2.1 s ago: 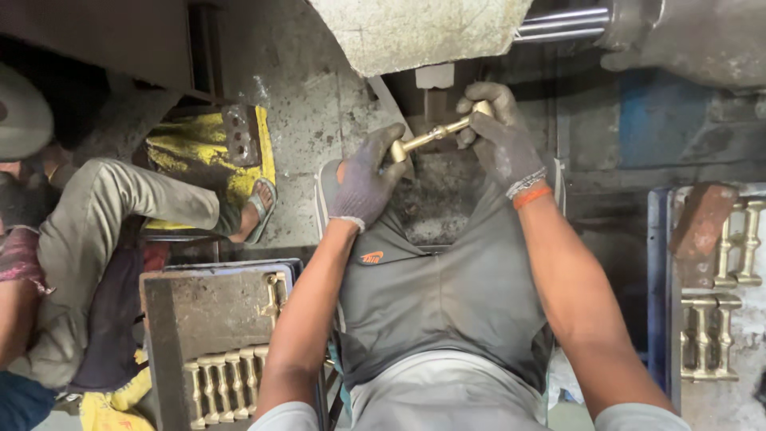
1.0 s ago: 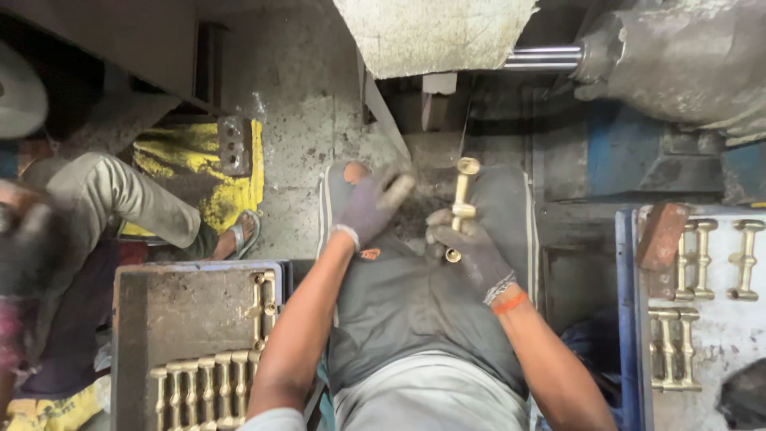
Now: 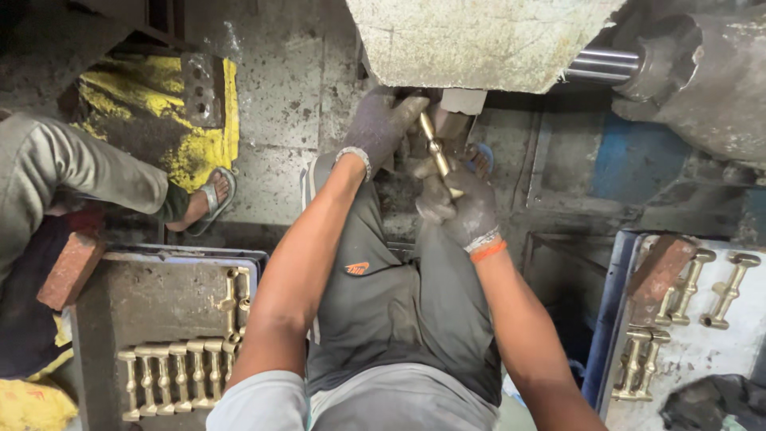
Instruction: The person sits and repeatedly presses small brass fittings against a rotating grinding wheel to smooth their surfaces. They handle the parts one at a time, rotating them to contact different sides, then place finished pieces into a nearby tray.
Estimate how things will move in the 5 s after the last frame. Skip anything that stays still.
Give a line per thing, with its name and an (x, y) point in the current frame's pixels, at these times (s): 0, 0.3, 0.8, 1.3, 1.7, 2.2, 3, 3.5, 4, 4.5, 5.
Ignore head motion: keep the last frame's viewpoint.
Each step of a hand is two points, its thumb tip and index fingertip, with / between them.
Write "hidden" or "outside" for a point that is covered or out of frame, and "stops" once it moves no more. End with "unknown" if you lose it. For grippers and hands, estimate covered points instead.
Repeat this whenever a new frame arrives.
brass fitting: (436, 148) (434, 140) (454, 177) (444, 151) (444, 147) (476, 181) (468, 160) (476, 153) (462, 181) (491, 200) (462, 163)
reddish-brown polishing compound bar: (661, 268) (661, 268) (661, 268) (661, 268) (661, 268) (661, 268) (572, 219) (448, 172) (650, 229) (650, 271) (650, 271)
left hand: (423, 101)/(417, 94) (412, 96)/(402, 86) (410, 219)/(409, 178) (426, 200)/(422, 167) (399, 164)/(399, 137) (414, 182)/(420, 152) (420, 157)/(423, 156) (420, 150)/(426, 149) (419, 178)/(423, 181) (434, 206)/(438, 171) (409, 172)/(412, 127)
right hand: (454, 175)/(422, 174) (469, 139)/(427, 167) (492, 169)/(489, 135) (469, 119)/(464, 113) (479, 137)/(482, 110) (523, 203)/(521, 182) (536, 237)/(554, 222) (432, 199)/(456, 170) (631, 245)/(691, 239) (580, 222)/(558, 205) (496, 152)/(496, 145)

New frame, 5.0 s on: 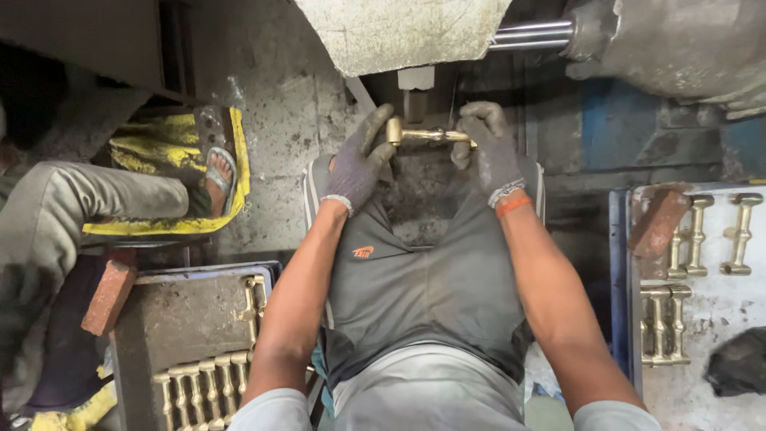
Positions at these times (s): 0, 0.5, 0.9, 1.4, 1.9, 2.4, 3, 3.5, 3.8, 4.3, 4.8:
left hand: (390, 150)/(386, 109) (391, 141)/(386, 104) (395, 137)/(385, 108) (399, 137)/(388, 116) (397, 130)/(391, 119) (388, 123)/(389, 126) (386, 119)/(390, 138) (401, 117)/(408, 138) (395, 166)/(394, 127) (397, 143)/(390, 111) (394, 131)/(392, 118)
right hand: (469, 121)/(468, 115) (459, 114)/(460, 110) (458, 115)/(460, 111) (465, 115)/(469, 117) (463, 115)/(467, 119) (453, 115)/(460, 118) (456, 115)/(460, 115) (473, 118)/(475, 119) (471, 129)/(469, 128) (469, 120)/(470, 115) (464, 122)/(468, 120)

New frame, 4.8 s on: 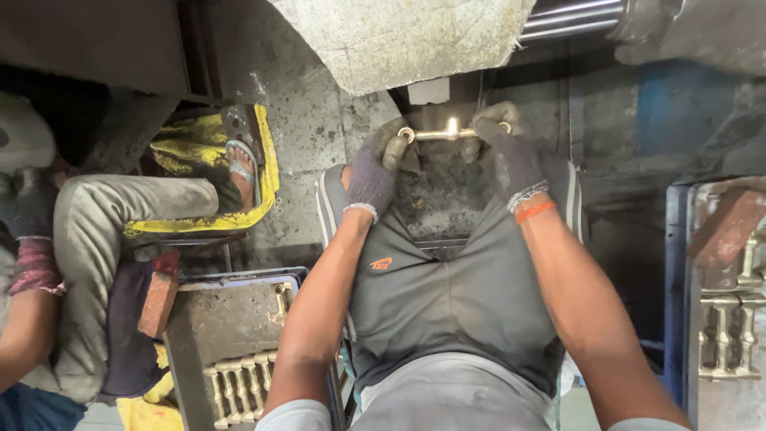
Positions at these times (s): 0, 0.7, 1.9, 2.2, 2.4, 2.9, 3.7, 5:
brass fitting: (452, 133) (445, 136) (466, 219) (454, 198) (448, 159) (447, 139) (450, 138) (456, 140)
left hand: (402, 140)/(400, 122) (397, 132)/(401, 135) (415, 211)/(410, 188) (406, 213)/(404, 167) (399, 185)/(394, 137) (401, 157)/(392, 122) (402, 139)/(403, 130) (413, 134)/(417, 142)
right hand: (479, 126)/(484, 121) (471, 121)/(476, 118) (479, 252)/(473, 203) (507, 193)/(489, 187) (483, 148)/(482, 133) (477, 127)/(480, 121) (476, 131)/(487, 124) (481, 126)/(488, 123)

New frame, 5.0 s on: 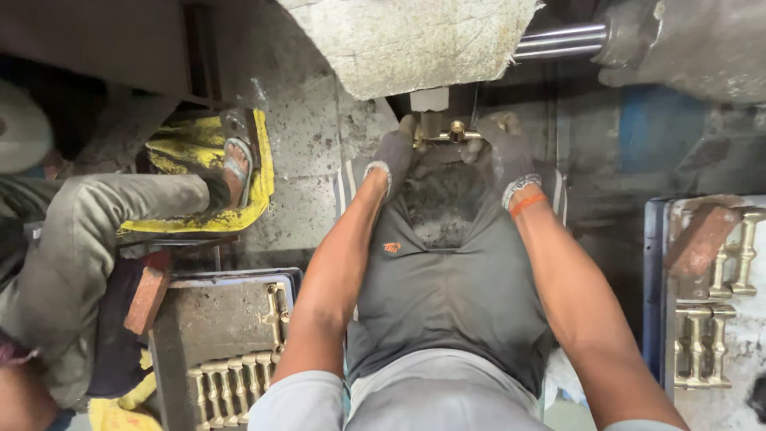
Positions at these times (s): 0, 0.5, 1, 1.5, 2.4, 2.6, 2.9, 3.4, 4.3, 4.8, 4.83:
brass fitting: (455, 135) (450, 151) (448, 131) (449, 131) (449, 129) (449, 136) (436, 215) (430, 195) (428, 174) stops
left hand: (414, 128)/(416, 137) (401, 172)/(396, 134) (401, 147)/(393, 118) (401, 132)/(408, 130) (401, 114)/(414, 140) (404, 109)/(417, 134) (427, 178)/(424, 179) (416, 168)/(428, 156) (418, 148)/(434, 150) stops
right hand: (479, 121)/(485, 118) (480, 138)/(484, 132) (474, 124)/(482, 116) (473, 123)/(480, 120) (477, 118)/(485, 112) (475, 126)/(480, 120) (437, 237)/(440, 198) (409, 213)/(410, 200) (413, 180)/(414, 176) (413, 163)/(413, 161) (414, 162)/(414, 160)

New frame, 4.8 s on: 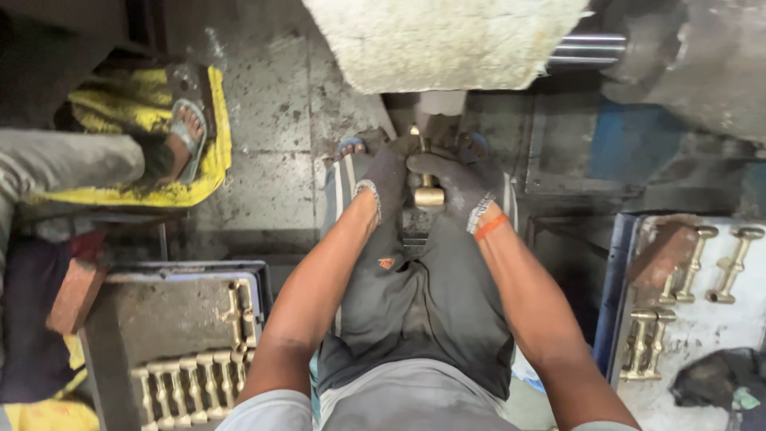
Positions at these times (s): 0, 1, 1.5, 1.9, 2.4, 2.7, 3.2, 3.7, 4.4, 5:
brass fitting: (426, 170) (431, 219) (436, 193) (434, 182) (429, 167) (431, 163) (432, 176) (490, 343) (490, 388) (488, 316)
left hand: (417, 140)/(432, 145) (440, 195)/(420, 176) (430, 156)/(443, 145) (428, 146)/(444, 150) (417, 142)/(431, 152) (424, 135)/(436, 142) (432, 143)/(440, 126) (514, 417)/(542, 401) outside/(551, 420) outside/(537, 409)
right hand: (414, 162)/(413, 160) (409, 235)/(421, 202) (416, 212)/(415, 183) (418, 198)/(416, 186) (414, 183)/(415, 175) (419, 173)/(419, 170) (417, 192)/(419, 175) (475, 290)/(466, 254) (498, 326)/(483, 279) (530, 299)/(476, 262)

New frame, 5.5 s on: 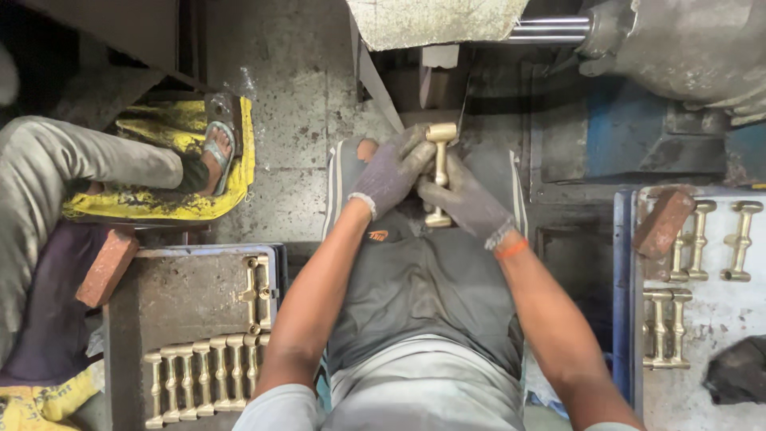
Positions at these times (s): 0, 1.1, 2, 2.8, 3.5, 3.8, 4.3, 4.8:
brass fitting: (440, 175) (426, 163) (434, 153) (419, 184) (427, 167) (422, 163) (423, 150) (424, 149)
left hand: (428, 148)/(434, 129) (417, 133)/(431, 135) (424, 135)/(436, 141) (434, 169)/(423, 147) (421, 134)/(436, 131) (414, 134)/(430, 131) (413, 127)/(430, 135) (417, 123)/(435, 132)
right hand: (424, 185)/(424, 162) (411, 174)/(411, 167) (424, 154)/(424, 154) (405, 209)/(408, 188) (410, 179)/(408, 161) (406, 179)/(402, 167) (410, 159)/(411, 161) (409, 157)/(409, 159)

